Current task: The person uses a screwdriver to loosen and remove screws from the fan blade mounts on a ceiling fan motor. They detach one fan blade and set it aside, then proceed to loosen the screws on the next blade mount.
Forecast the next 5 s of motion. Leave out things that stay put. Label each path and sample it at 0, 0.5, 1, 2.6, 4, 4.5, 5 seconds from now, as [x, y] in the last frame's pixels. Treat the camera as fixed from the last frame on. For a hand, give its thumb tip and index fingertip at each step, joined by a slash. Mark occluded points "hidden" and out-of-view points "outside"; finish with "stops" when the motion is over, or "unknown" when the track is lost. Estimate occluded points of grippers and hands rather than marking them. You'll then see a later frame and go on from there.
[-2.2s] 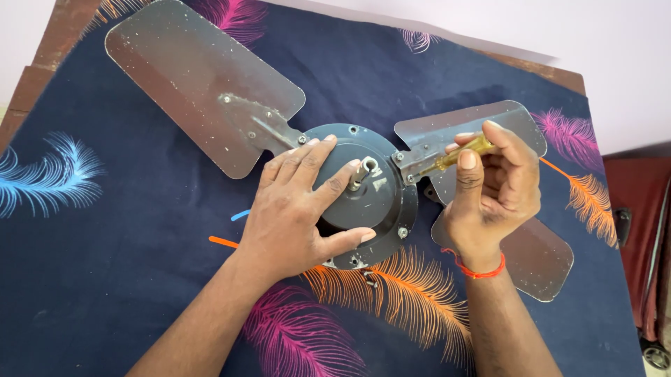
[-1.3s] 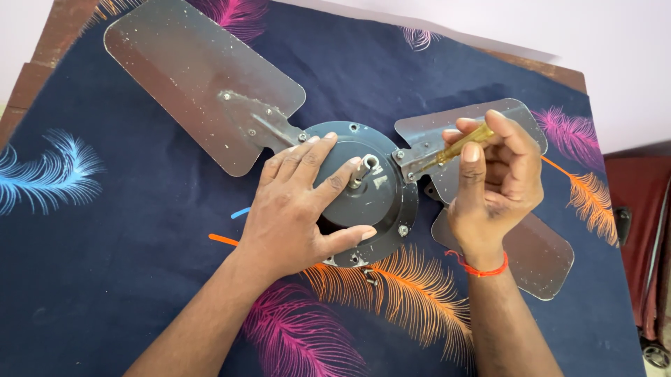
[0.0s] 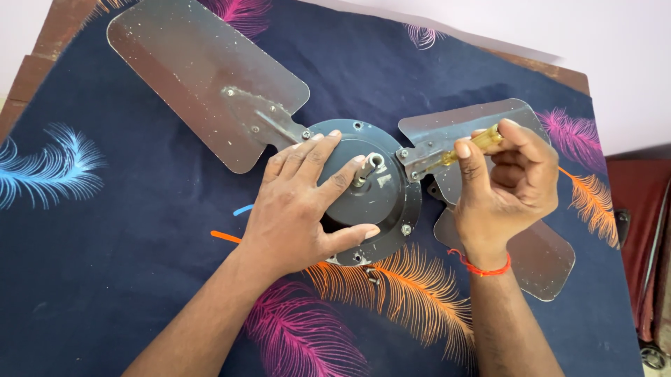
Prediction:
right hand: [462, 142]/[503, 131] [465, 139]/[506, 132] [467, 141]/[497, 133] [459, 143]/[502, 131] [461, 144]/[504, 135] [461, 144]/[497, 141] [457, 144]/[485, 133]

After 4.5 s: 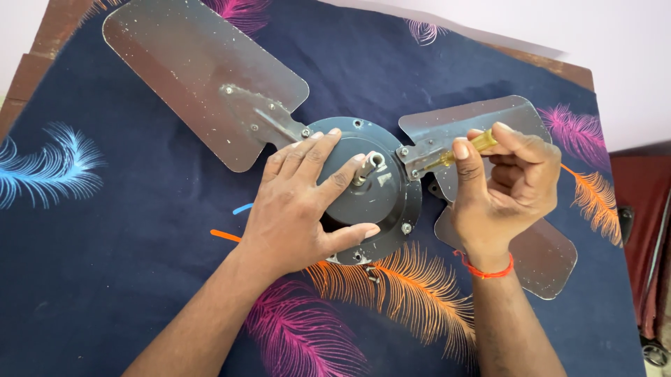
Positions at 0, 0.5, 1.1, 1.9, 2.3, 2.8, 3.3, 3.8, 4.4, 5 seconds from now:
right hand: [461, 143]/[498, 139] [457, 143]/[486, 132] [443, 142]/[482, 126] [462, 152]/[499, 136] [464, 159]/[503, 135] [440, 159]/[478, 145] [453, 155]/[493, 130] [446, 158]/[499, 127] [457, 152]/[499, 128] [463, 154]/[503, 133]

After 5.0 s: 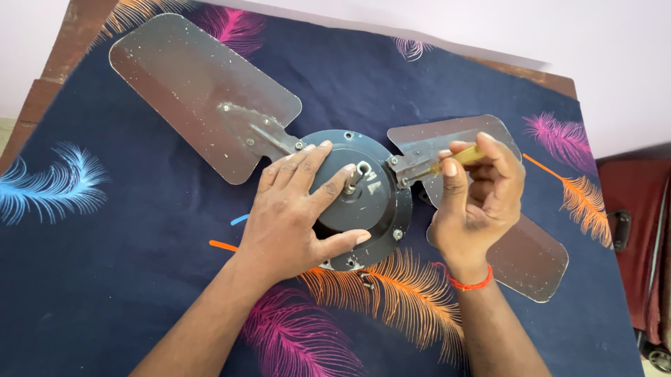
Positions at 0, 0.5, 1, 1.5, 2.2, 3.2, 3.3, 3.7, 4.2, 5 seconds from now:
right hand: [446, 162]/[482, 141] [440, 167]/[477, 142] [444, 169]/[476, 142] [437, 171]/[478, 145] [449, 163]/[491, 138] [443, 165]/[488, 139] [447, 164]/[492, 138] [449, 164]/[493, 139] [449, 167]/[497, 138] [412, 168]/[430, 142]

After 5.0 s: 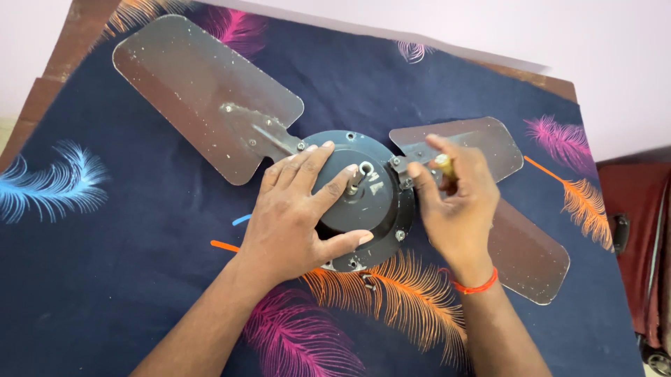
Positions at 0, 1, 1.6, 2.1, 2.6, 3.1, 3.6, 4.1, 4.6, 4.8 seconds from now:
yellow-handled screwdriver: [443, 168] [435, 183] [431, 223] [450, 141] [444, 134] [434, 135] [432, 133] [428, 137] [433, 138] [435, 137]
small metal screw: [408, 182] hidden [364, 294] stops
right hand: [415, 168]/[433, 142] [418, 175]/[420, 155] [415, 248]/[401, 213] [454, 133]/[488, 105] [439, 129]/[482, 104] [432, 134]/[466, 106] [427, 133]/[455, 102] [421, 135]/[449, 106] stops

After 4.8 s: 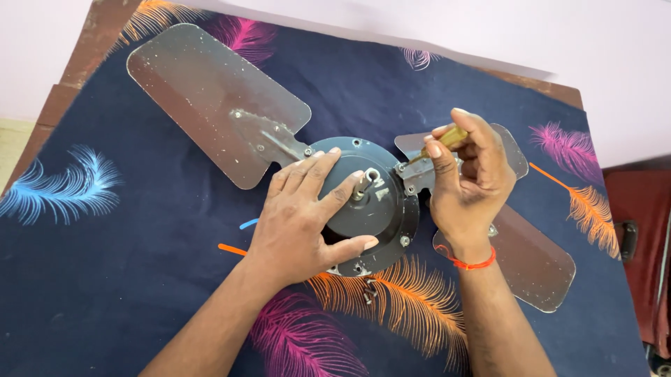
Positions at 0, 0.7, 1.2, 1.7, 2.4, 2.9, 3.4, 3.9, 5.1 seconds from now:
yellow-handled screwdriver: [438, 146] [434, 148] [437, 147] [433, 146] [438, 146] [432, 148] [438, 148] [437, 151] [404, 138]
right hand: [428, 143]/[453, 120] [425, 145]/[449, 119] [429, 142]/[466, 111] [426, 149]/[450, 117] [433, 144]/[458, 118] [425, 147]/[448, 117] [427, 143]/[458, 121] [428, 144]/[449, 126] [398, 140]/[404, 108]

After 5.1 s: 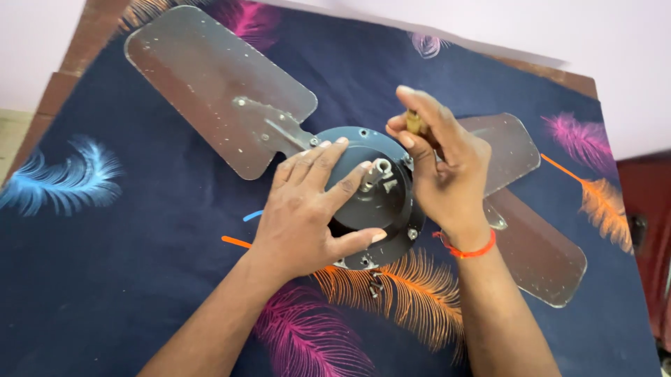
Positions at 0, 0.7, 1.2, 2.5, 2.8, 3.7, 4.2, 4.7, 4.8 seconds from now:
yellow-handled screwdriver: [413, 128] [443, 124] [442, 132] [453, 129] [446, 131] [452, 130] [447, 132] stops
right hand: [406, 129]/[414, 96] [430, 122]/[460, 85] [424, 127]/[466, 94] [443, 120]/[484, 93] [439, 121]/[464, 96] [441, 118]/[478, 95] [437, 120]/[465, 99] [436, 124]/[458, 106] [434, 124]/[454, 107]

